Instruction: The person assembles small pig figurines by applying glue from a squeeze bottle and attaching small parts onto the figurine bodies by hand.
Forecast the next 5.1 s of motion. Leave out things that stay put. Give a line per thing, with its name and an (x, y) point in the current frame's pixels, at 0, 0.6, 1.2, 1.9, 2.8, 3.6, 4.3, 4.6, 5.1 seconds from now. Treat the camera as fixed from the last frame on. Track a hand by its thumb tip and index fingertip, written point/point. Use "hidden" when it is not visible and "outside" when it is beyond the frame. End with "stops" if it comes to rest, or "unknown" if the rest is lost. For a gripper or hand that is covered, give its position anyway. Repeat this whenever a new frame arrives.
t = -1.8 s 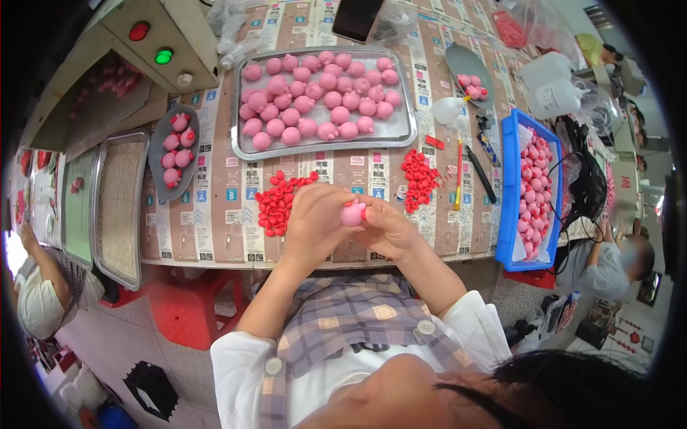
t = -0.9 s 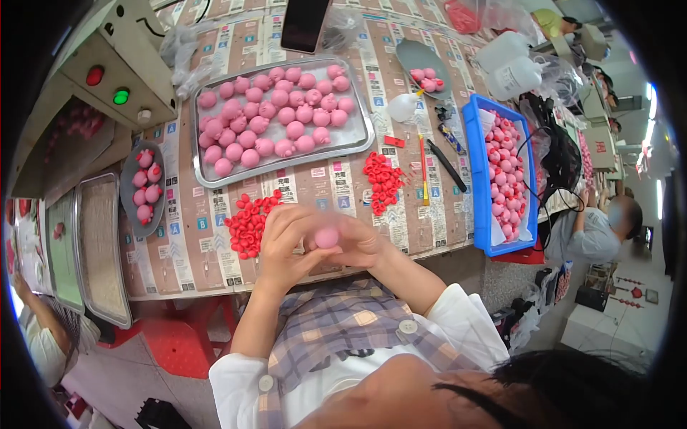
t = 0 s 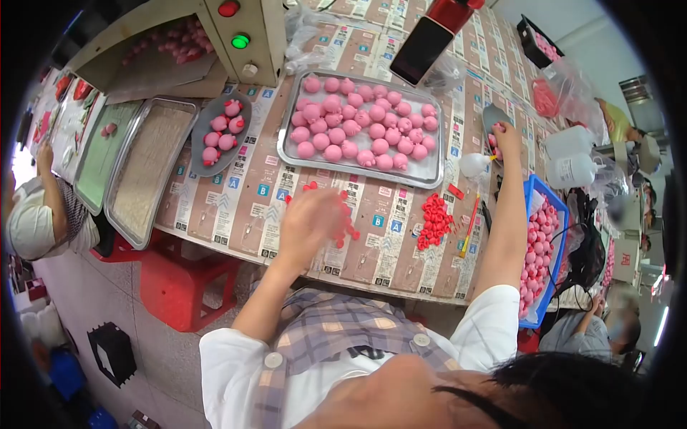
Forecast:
pink pig figurine: (219, 123) (219, 123) (219, 123) (219, 123) (246, 175) (239, 155) (225, 130) (221, 122) (221, 122)
left hand: (333, 212)/(332, 193) (351, 228)/(351, 219) (355, 241)/(355, 231) (218, 120)/(219, 109) (239, 181)/(237, 154) (239, 166)/(227, 136) (114, 232)/(179, 126) (279, 410)/(423, 305) (218, 354)/(266, 244)
right hand: (494, 125)/(500, 121) (508, 196)/(510, 187) (470, 175)/(483, 162) (468, 165)/(475, 158) stops

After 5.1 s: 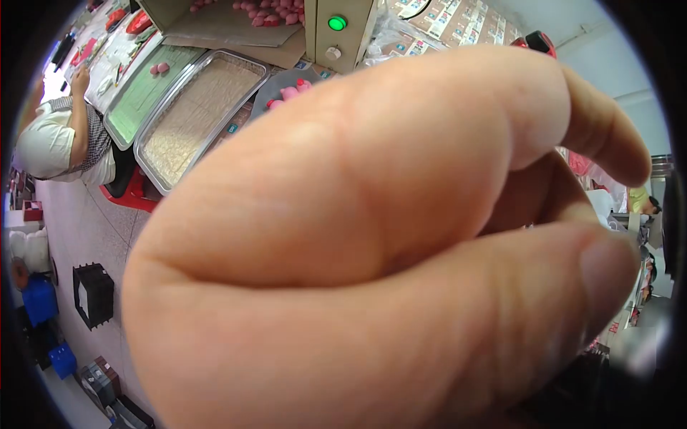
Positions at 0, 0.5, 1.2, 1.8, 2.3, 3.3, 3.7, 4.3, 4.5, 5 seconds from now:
white squeeze glue bottle with yellow nozzle: hidden hidden (511, 199) (502, 231) (436, 240) (462, 258) (456, 256) (456, 255) (458, 254) (468, 255)
left hand: (427, 310)/(499, 209) (407, 325)/(483, 220) (386, 185)/(392, 175) (406, 196)/(405, 190) (408, 229)/(414, 228) (399, 219)/(406, 214) stops
right hand: (505, 201)/(513, 197) (504, 201)/(512, 196) (504, 200)/(509, 197) (494, 230)/(501, 219) (433, 250)/(430, 226) (452, 266)/(471, 250) (445, 263)/(465, 249) (447, 261)/(465, 248) (449, 259)/(466, 247) (468, 258)/(477, 247)

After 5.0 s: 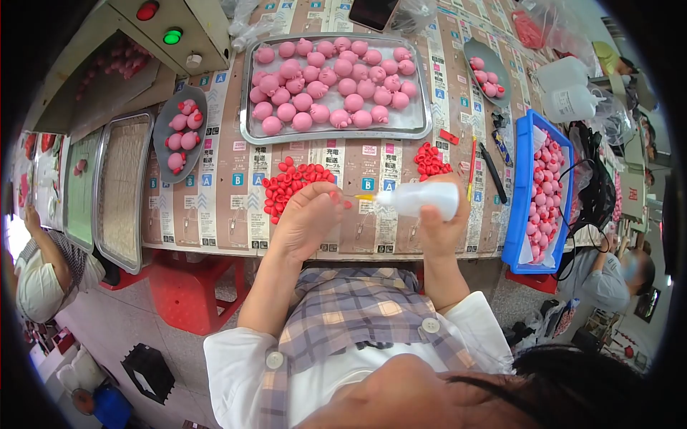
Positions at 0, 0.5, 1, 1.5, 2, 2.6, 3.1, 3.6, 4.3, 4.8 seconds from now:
white squeeze glue bottle with yellow nozzle: (422, 199) (488, 116) (462, 97) stops
pink pig figurine: (399, 100) (399, 100) (399, 100) (416, 119) (364, 185) (364, 198) (340, 192) (341, 182) (361, 188) (330, 174)
small red plastic part: (335, 197) (336, 194) (328, 189) (328, 191) (345, 190) (355, 194) (334, 181) (338, 169) hidden hidden
small red plastic part: hidden hidden hidden hidden hidden hidden hidden (418, 185) (375, 190) (341, 194)
left hand: (324, 197)/(332, 187) (325, 196)/(333, 183) (317, 191)/(325, 175) (323, 200)/(327, 181) (337, 197)/(343, 184) (352, 212)/(350, 189) (348, 206)/(336, 176) (346, 190)/(342, 167) (356, 189)/(365, 173) (332, 183)/(328, 161)
right hand: (420, 207)/(431, 185) (481, 122)/(485, 109) (475, 101)/(498, 88) (412, 132)/(418, 114) (366, 198)/(365, 169) (363, 208)/(370, 186) (433, 179)/(440, 171) (419, 191)/(427, 185) (370, 215)/(376, 212) (457, 102)/(474, 93)

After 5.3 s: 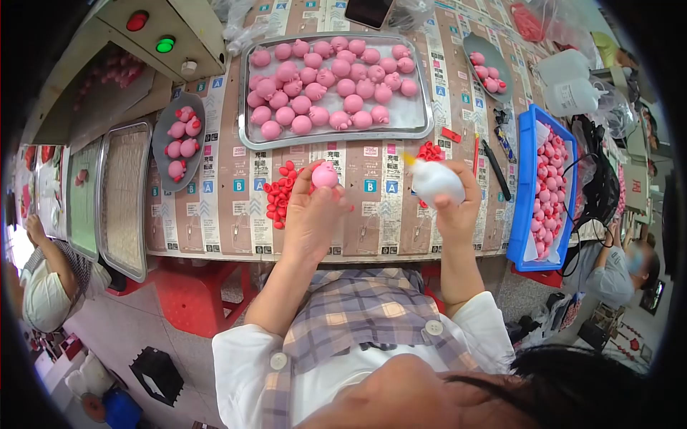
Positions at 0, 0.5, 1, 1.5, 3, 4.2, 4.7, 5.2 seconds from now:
white squeeze glue bottle with yellow nozzle: (436, 182) (410, 203) (403, 206) (405, 206) (461, 93) stops
pink pig figurine: (324, 177) (323, 178) (322, 178) (323, 179) (351, 184) (370, 214) (374, 209) (396, 209)
left hand: (322, 182)/(322, 160) (321, 185)/(321, 162) (319, 185)/(319, 163) (323, 185)/(317, 161) (348, 185)/(352, 170) (372, 227)/(364, 194) (370, 219)/(375, 194) (388, 219)/(399, 186)
right hand: (432, 198)/(438, 167) (396, 219)/(420, 186) (389, 220)/(413, 189) (388, 219)/(410, 189) (361, 210)/(368, 194) (386, 204)/(358, 192) (384, 214)/(363, 194) (398, 221)/(384, 195)

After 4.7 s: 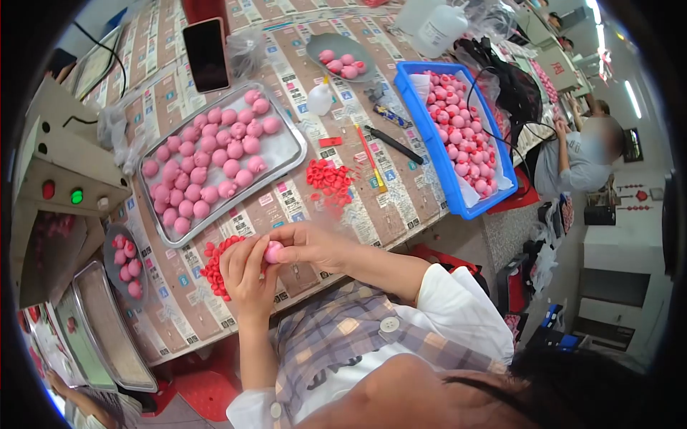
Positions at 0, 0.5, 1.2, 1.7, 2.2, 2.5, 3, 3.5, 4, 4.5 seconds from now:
white squeeze glue bottle with yellow nozzle: (320, 99) (320, 99) (320, 99) (320, 99) (319, 98) (299, 188) (282, 236) (302, 235) (289, 245) (287, 242)
pink pig figurine: (274, 252) (291, 243) (340, 49) (324, 53) stops
left hand: (278, 261)/(265, 241) (294, 253)/(280, 223) (228, 258)/(210, 241) (262, 265)/(255, 258) (255, 260)/(253, 253) (255, 250)/(252, 238) (242, 261)/(239, 251) (237, 263)/(238, 248) stops
right hand: (277, 254)/(257, 246) (295, 252)/(277, 236) (335, 49)/(336, 42) (359, 51)/(358, 46) (314, 110)/(319, 91) (295, 197)/(290, 174) (276, 254)/(269, 229) (294, 258)/(301, 216) (280, 266)/(287, 228) (278, 261)/(286, 225)

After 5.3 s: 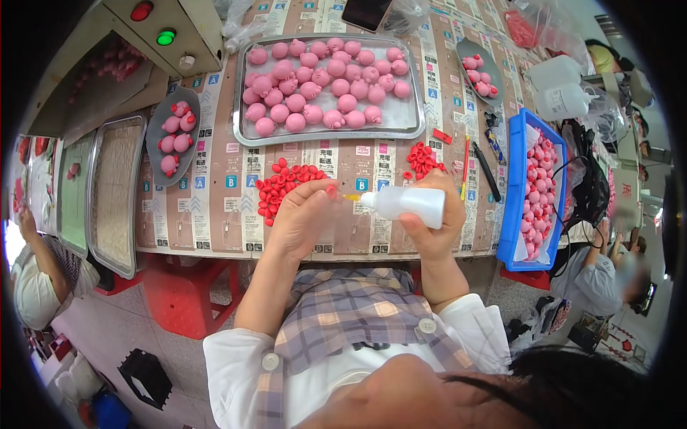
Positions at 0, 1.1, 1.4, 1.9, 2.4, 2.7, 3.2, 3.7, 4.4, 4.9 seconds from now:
white squeeze glue bottle with yellow nozzle: (408, 205) (462, 91) stops
pink pig figurine: (401, 89) (409, 87) (426, 110) (372, 178) (368, 192) (357, 198) (359, 195) (350, 183) (352, 177) (331, 171)
small red plastic part: (331, 190) (330, 182) (312, 182) (332, 186) (341, 191) (344, 189) (348, 187) (338, 173) (338, 172) hidden
small red plastic part: hidden hidden hidden hidden hidden hidden hidden (407, 172) (371, 182) (339, 190)
left hand: (320, 189)/(331, 180) (321, 185)/(329, 171) (306, 188)/(310, 173) (328, 194)/(329, 177) (338, 199)/(337, 183) (340, 203)/(340, 185) (351, 210)/(349, 181) (350, 198)/(342, 167) (355, 191)/(341, 162) (332, 182)/(328, 160)
right hand: (395, 217)/(418, 188) (408, 96)/(413, 75) (428, 119)/(422, 96) (388, 179)/(370, 157) (368, 209)/(367, 172) (356, 215)/(356, 185) (360, 199)/(361, 181) (412, 179)/(415, 172) (366, 200)/(373, 191) (461, 93)/(477, 83)

